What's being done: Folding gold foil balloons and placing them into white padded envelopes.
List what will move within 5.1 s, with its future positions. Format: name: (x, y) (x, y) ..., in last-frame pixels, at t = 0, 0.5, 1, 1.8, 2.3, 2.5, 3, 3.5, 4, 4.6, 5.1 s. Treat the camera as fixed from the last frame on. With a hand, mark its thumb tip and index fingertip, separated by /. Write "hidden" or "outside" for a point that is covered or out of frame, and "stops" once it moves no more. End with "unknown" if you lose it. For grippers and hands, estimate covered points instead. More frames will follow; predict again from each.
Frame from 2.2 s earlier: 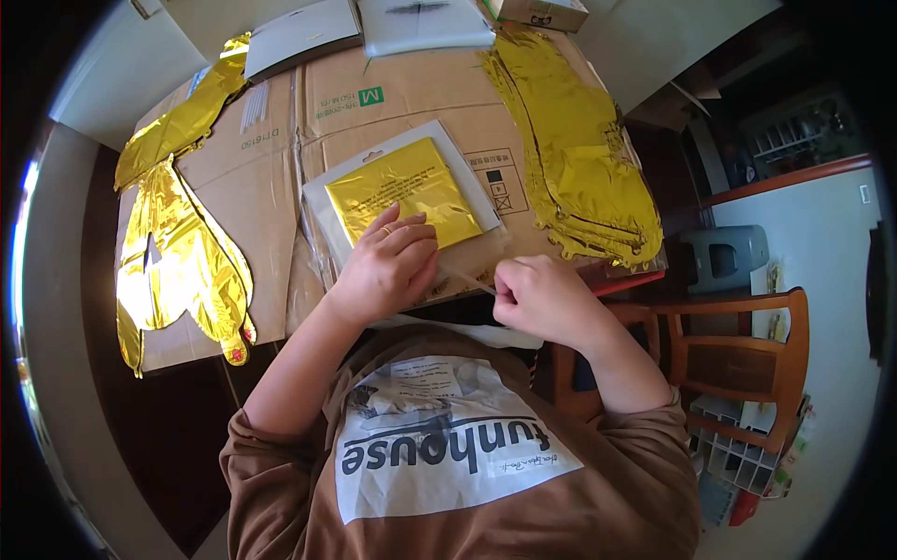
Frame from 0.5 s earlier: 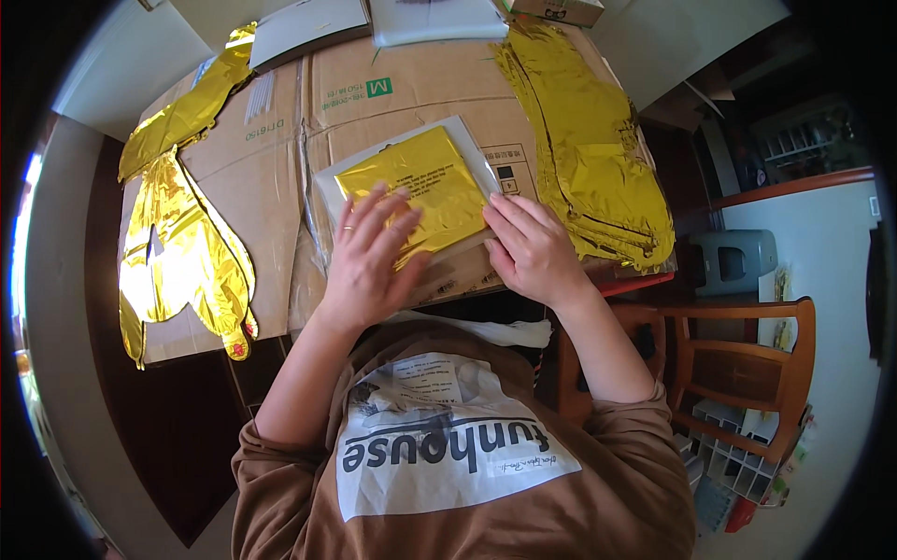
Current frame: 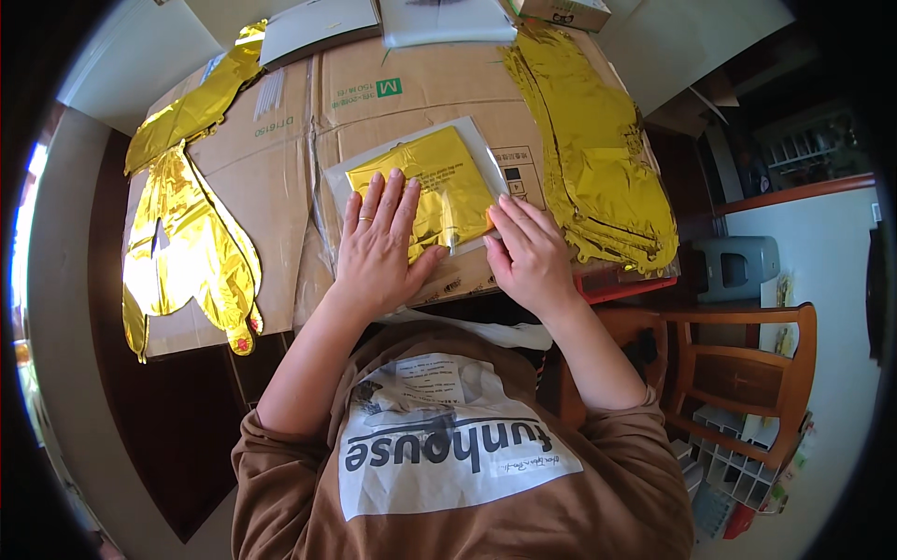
clear packet with folded gold balloons: (418, 193) (424, 197) (427, 212) (425, 213) (425, 215) (431, 218) (426, 222) (427, 222) (426, 222) (429, 239) (425, 231)
thin adhesive backing strip: hidden (505, 241) (505, 271) (505, 271) (496, 303) (494, 303) (471, 309) hidden hidden hidden hidden
left hand: (437, 245)/(410, 181) (467, 253)/(491, 223) (477, 271)/(514, 250) (474, 272)/(517, 250) (473, 271)/(517, 248) (478, 304)/(515, 266) (460, 313)/(473, 302) (227, 405)/(224, 403) (285, 391)/(269, 375) (369, 320)/(368, 317) (342, 300)/(333, 282)
right hand: (491, 238)/(495, 207) (528, 265)/(532, 254) (527, 288)/(532, 271) (524, 284)/(535, 274) (511, 322)/(517, 317) (503, 314)/(513, 306) (506, 301)/(507, 280) (510, 312)/(504, 276) (510, 297)/(501, 270) (507, 291)/(518, 284) (501, 268)/(528, 270)

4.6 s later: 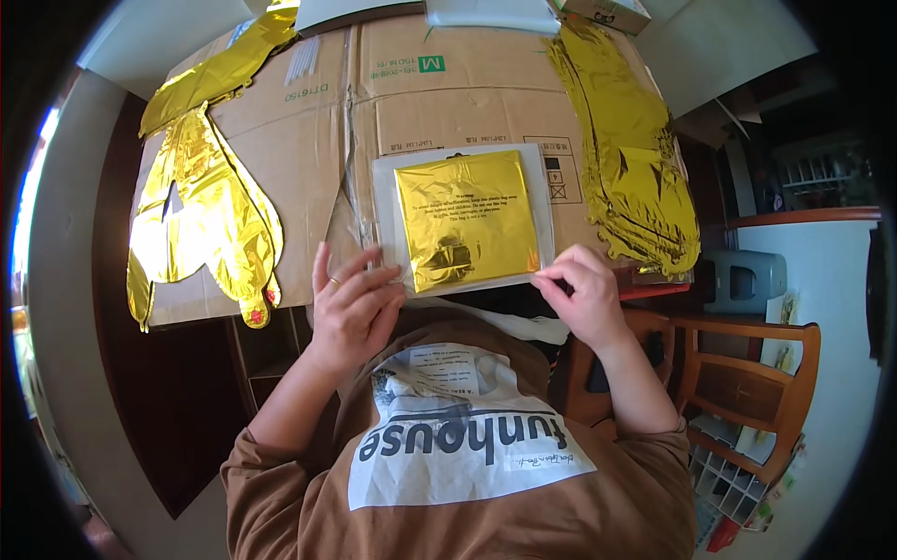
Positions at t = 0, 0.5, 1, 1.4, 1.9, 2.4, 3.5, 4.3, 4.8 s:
clear packet with folded gold balloons: (464, 220) (458, 211) (468, 215) (501, 267) (494, 230) (666, 271) hidden hidden hidden
left hand: (394, 298)/(394, 295) (368, 275)/(362, 255) (413, 292)/(435, 259) (420, 325)/(439, 320) (410, 255)/(375, 157) (598, 251)/(641, 187) (317, 293)/(318, 266) (266, 312)/(261, 298) (262, 277)/(251, 280)
right hand: (538, 279)/(550, 273) (533, 256)/(559, 260) (541, 272)/(562, 281) (602, 244)/(578, 233) (596, 273)/(580, 233) (745, 303)/(744, 292) (754, 273)/(759, 265) (291, 257)/(281, 246) (279, 289)/(259, 277)

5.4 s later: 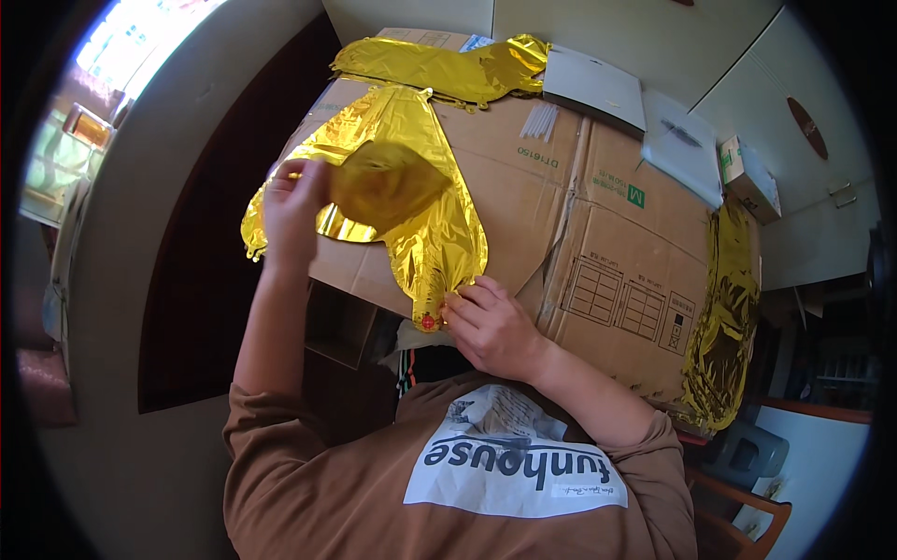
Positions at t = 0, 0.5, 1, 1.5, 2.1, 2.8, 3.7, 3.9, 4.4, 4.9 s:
gold foil letter A balloon: (371, 175) (354, 170) (200, 181) (407, 232) (595, 255) (576, 259) (576, 259) (576, 259) (576, 259) (511, 250)
long gold foil letter balloon: (725, 315) (725, 315) (725, 315) (725, 315) (725, 315) (725, 315) (707, 308) (713, 306) (786, 410) (603, 268)
left hand: (319, 165)/(320, 170) (399, 183)/(390, 141) (144, 190)/(146, 192) (512, 283)/(533, 233) (532, 278)/(552, 236) (545, 209)/(555, 183) (692, 244)/(694, 240) (710, 244)/(717, 235) (772, 272)/(768, 262) (581, 314)/(577, 292)
right hand: (455, 333)/(450, 316) (420, 228)/(419, 197) (415, 237)/(413, 204) (505, 187)/(496, 191) (653, 219)/(663, 195) (683, 231)/(685, 214) (720, 231)/(724, 242) (734, 237)/(731, 242) (843, 291)/(838, 286) (598, 152)/(609, 158)

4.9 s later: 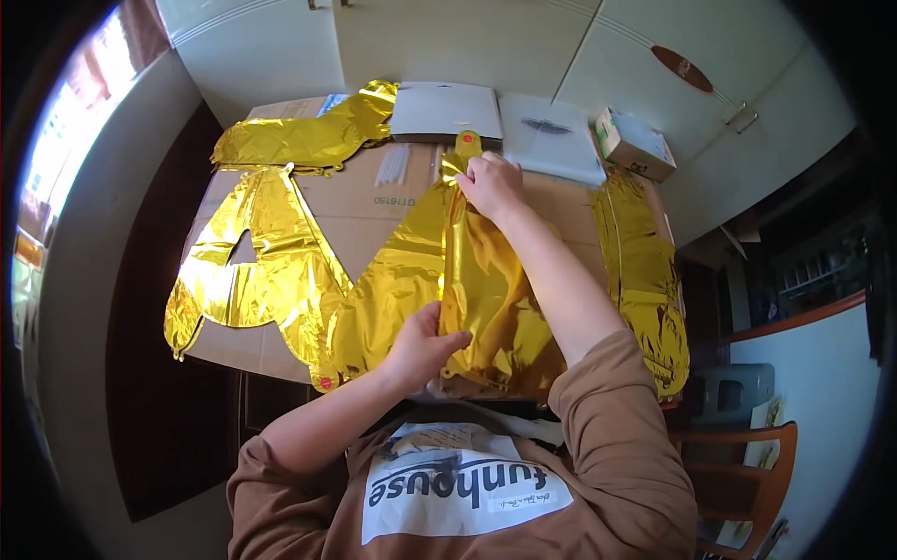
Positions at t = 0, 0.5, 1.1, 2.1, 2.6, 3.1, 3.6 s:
left hand: (472, 338)/(466, 318) (429, 348)/(426, 301) (407, 299)/(402, 265) (380, 133)/(376, 130) (378, 134)/(382, 131) (382, 138)/(387, 131) (381, 131)/(371, 134)
right hand: (462, 176)/(475, 178) (478, 190)/(483, 175) (489, 182)/(490, 167) (397, 138)/(398, 132) (398, 142)/(395, 130) (398, 140)/(395, 127) (395, 134)/(393, 113)

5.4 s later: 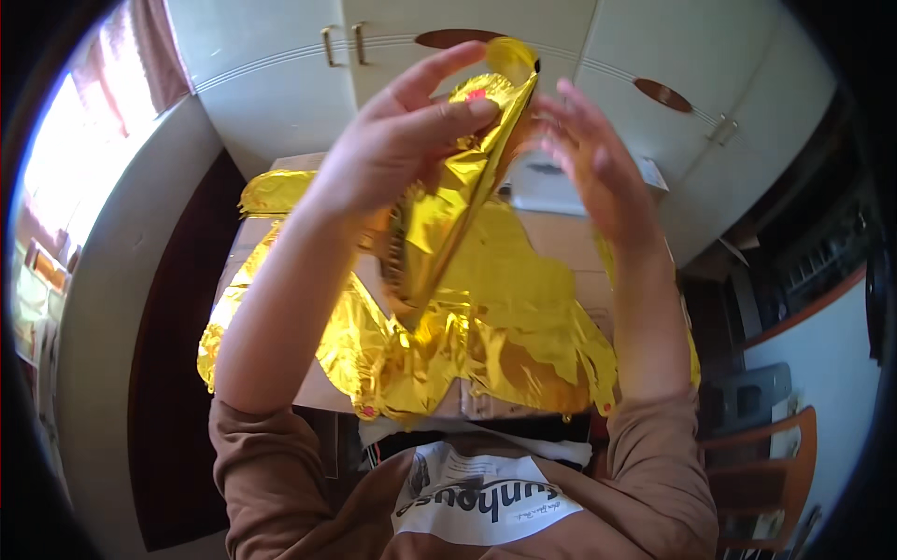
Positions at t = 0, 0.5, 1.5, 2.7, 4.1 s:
gold foil letter A balloon: (428, 350) (428, 350) (428, 350) (428, 350) (412, 375)
wide gold foil letter balloon: (448, 196) (600, 238) (510, 302) (505, 318) (512, 328)
left hand: (486, 104)/(479, 68) (464, 92)/(504, 120) (475, 255)/(458, 220) (468, 307)/(459, 276) (463, 307)/(459, 275)
right hand: (595, 152)/(563, 90) (672, 151)/(656, 136) (568, 396)/(565, 386) (556, 418)/(553, 389) (586, 397)/(577, 411)

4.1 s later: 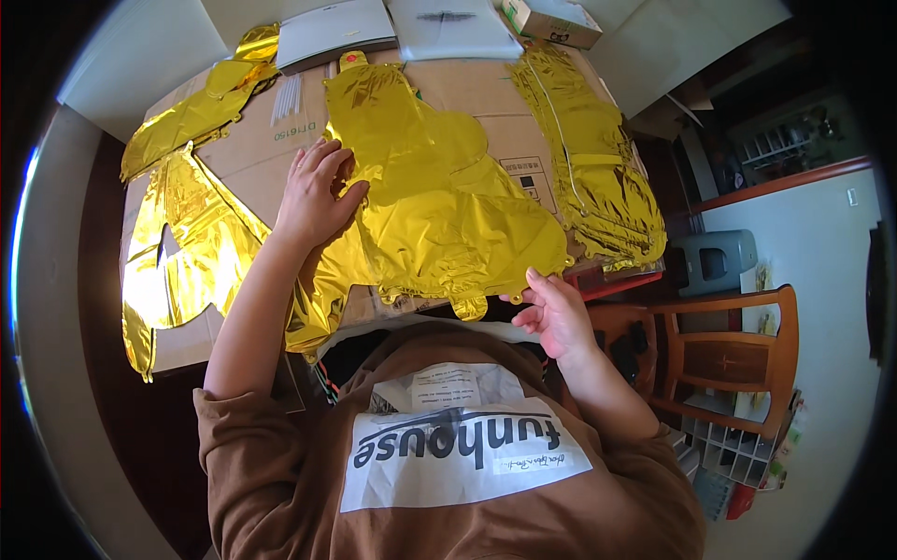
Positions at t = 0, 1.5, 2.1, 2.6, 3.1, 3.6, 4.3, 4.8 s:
gold foil letter A balloon: (329, 280) (319, 289) (328, 282) (326, 282) (343, 274) (349, 272) (351, 262) hidden
long gold foil letter balloon: (469, 154) (464, 149) (467, 154) (462, 155) (468, 151) (492, 193) (487, 173) (490, 164)
left hand: (360, 186)/(346, 150) (367, 178)/(354, 141) (375, 180)/(368, 146) (380, 188)/(368, 146) (384, 202)/(369, 145) stops
right hand: (531, 266)/(525, 284) (529, 263)/(525, 273) (529, 261)/(524, 269) (528, 265)/(523, 271) (526, 263)/(526, 269) (450, 307)/(448, 282) (470, 264)/(463, 228) (469, 268)/(460, 231)

